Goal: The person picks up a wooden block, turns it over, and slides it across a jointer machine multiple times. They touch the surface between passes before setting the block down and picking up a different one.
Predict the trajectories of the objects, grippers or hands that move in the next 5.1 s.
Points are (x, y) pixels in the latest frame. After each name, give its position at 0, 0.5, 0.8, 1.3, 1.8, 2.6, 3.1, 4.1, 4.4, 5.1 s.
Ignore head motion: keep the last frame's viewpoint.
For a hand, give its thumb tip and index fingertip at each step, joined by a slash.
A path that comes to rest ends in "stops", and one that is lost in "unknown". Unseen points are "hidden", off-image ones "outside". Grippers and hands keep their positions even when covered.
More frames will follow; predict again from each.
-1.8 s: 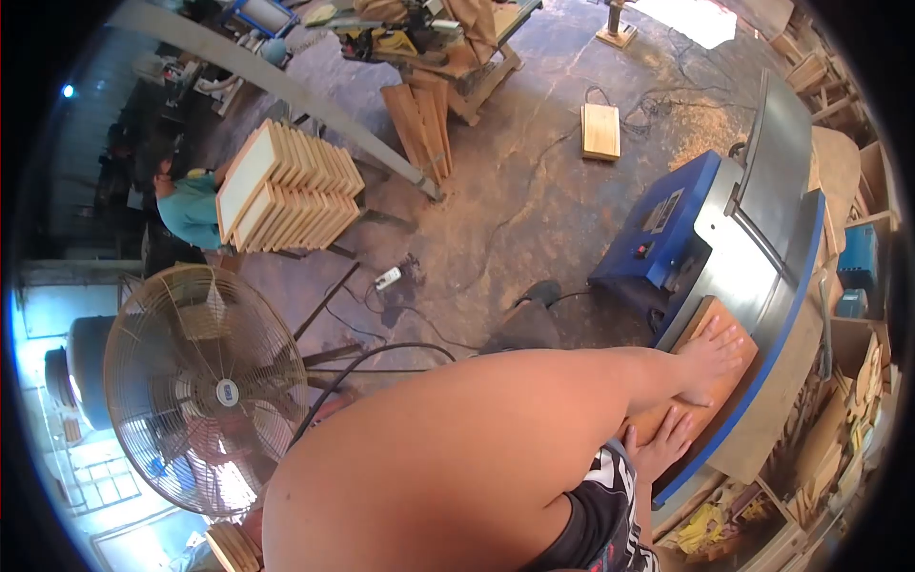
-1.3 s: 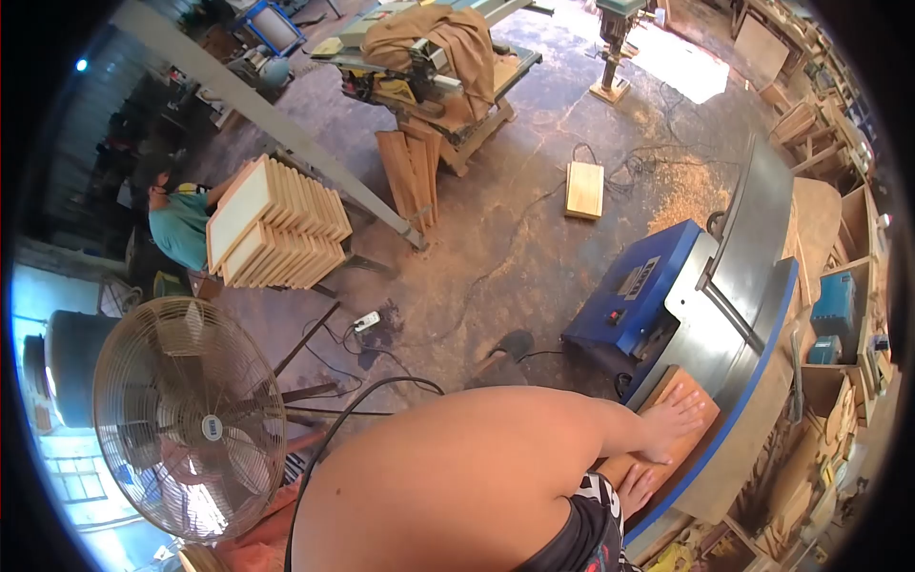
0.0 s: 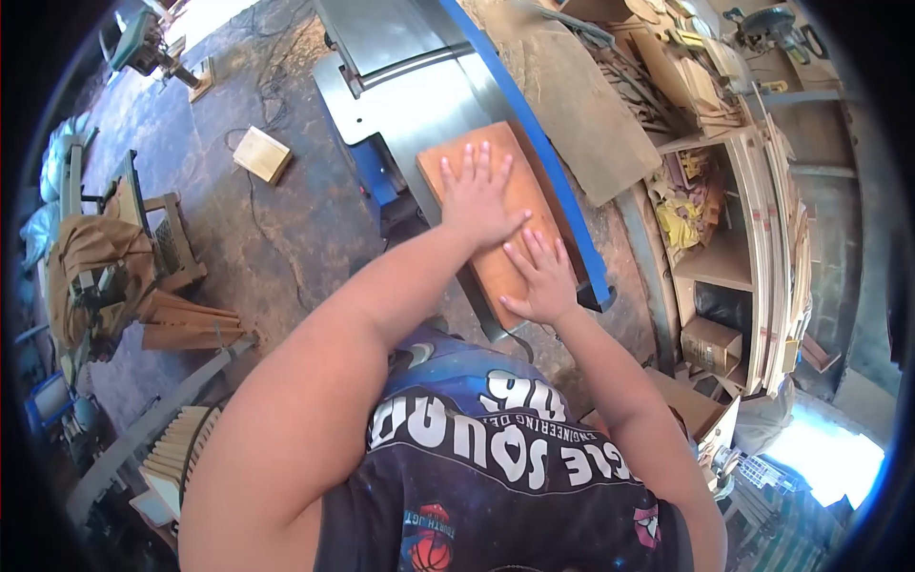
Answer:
thick reddish-brown wooden block: (499, 217) (483, 181) (470, 158) (446, 118) (435, 92) (408, 54) (387, 25) (310, 21) (271, 114) (501, 214)
right hand: (505, 297)/(508, 246) (483, 254)/(488, 201) (471, 230)/(474, 176) (448, 184)/(452, 132) (432, 150)/(437, 104) unknown

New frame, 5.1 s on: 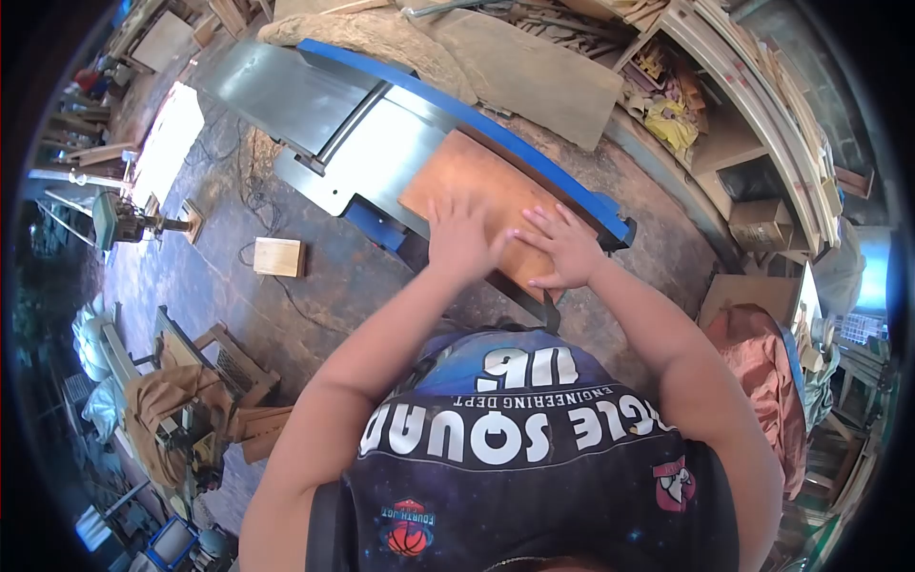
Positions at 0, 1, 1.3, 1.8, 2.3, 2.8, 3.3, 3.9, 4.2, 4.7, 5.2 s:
thick reddish-brown wooden block: (489, 209) (426, 163) (403, 152) (379, 133) (359, 126) (342, 120) (328, 111) (308, 100) (299, 95) (254, 117) (228, 326)
left hand: (508, 234)/(485, 200) (434, 144)/(395, 108) (413, 132)/(376, 98) unknown
right hand: (533, 285)/(516, 233) (451, 221)/(434, 172) unknown

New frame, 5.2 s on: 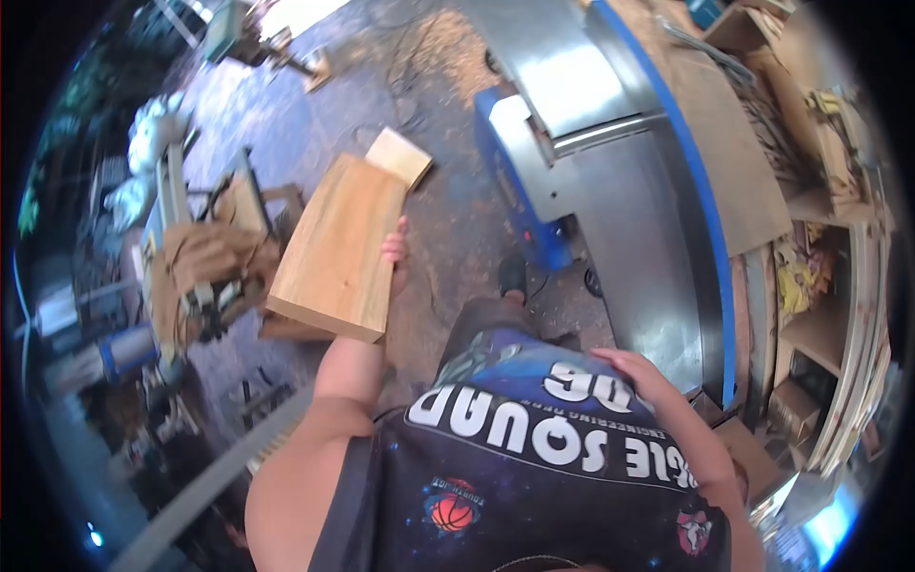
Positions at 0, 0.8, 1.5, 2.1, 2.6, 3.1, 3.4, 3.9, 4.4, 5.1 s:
thick reddish-brown wooden block: (340, 246) (547, 364) (672, 359) (675, 351) (671, 307) (657, 248) (649, 227) (644, 201) (638, 174) (612, 129)
left hand: (370, 231)/(403, 220) (552, 351)/(600, 352) (632, 398)/(625, 377) (688, 330)/(687, 283) unknown
right hand: (607, 363)/(591, 354) (684, 474)/(693, 454) (680, 427)/(679, 408) (661, 402)/(681, 369) (650, 374)/(669, 327) (644, 318)/(658, 269) (639, 296)/(651, 246) unknown

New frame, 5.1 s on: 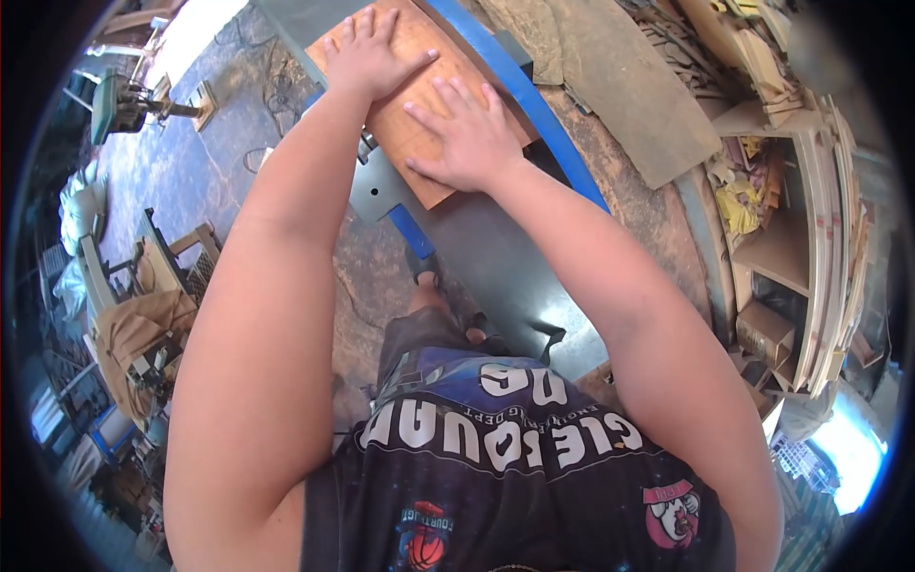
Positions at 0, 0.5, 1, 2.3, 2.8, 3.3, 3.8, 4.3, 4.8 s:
thick reddish-brown wooden block: (420, 97) (400, 80) (394, 65) (364, 35) (297, 147) (265, 229) (339, 397) (388, 388) (650, 489)
left hand: (432, 55)/(390, 11) (421, 35)/outside (406, 22)/outside outside unknown
right hand: (414, 157)/(410, 103) (396, 133)/(394, 82) unknown

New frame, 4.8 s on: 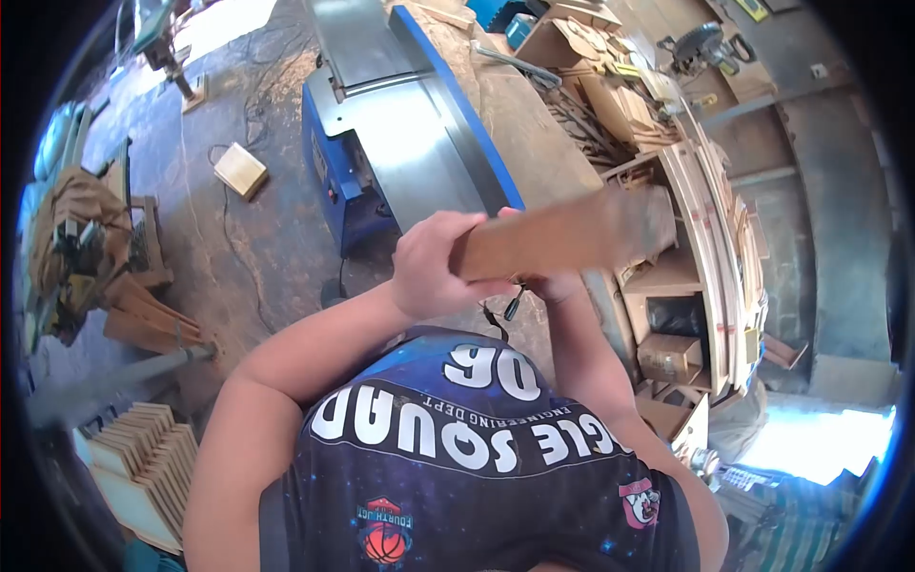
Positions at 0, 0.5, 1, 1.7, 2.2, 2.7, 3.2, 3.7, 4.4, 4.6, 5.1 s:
thick reddish-brown wooden block: (560, 237) (528, 314) (513, 323) (543, 329) (564, 348) (516, 325) (467, 261) (538, 268) (515, 224) (508, 214) (498, 200)
left hand: (505, 288)/(480, 217) (484, 285)/(476, 250) (471, 281)/(466, 257) (511, 310)/(544, 303) (514, 306)/(544, 302) (511, 268)/(523, 231) (445, 244)/(447, 205) (510, 272)/(545, 236) (430, 321)/(429, 294) (323, 347)/(314, 343) (523, 194)/(466, 168)
right hand: (533, 252)/(516, 212) (552, 273)/(556, 255) (544, 278)/(547, 261) (538, 317)/(539, 286) (569, 329)/(566, 295) (534, 306)/(555, 282) (521, 300)/(560, 277) (601, 355)/(604, 304) (536, 304)/(551, 252) (531, 294)/(546, 244) (527, 272)/(541, 221)

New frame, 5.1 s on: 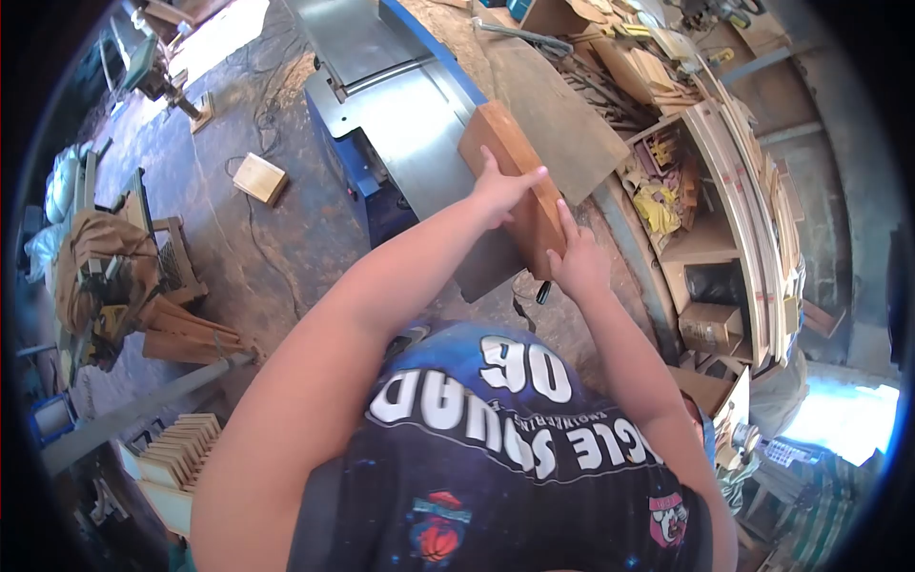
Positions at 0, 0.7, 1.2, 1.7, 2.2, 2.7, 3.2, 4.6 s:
thick reddish-brown wooden block: (515, 183) (509, 174) (470, 114) (441, 75) (421, 50) (402, 32) (387, 23) (503, 123)
left hand: (540, 175)/(478, 153) (534, 164)/(473, 144) (487, 97)/(433, 89) (446, 39)/(413, 36) (418, 17)/(404, 14) outside/(387, 1) outside (471, 131)/(459, 111)
right hand: (553, 256)/(563, 201) (550, 245)/(553, 188) (506, 170)/(504, 118) (465, 99)/(459, 61) (435, 54)/(437, 26) (414, 32)/(415, 7) (395, 14)/outside (548, 184)/(563, 151)

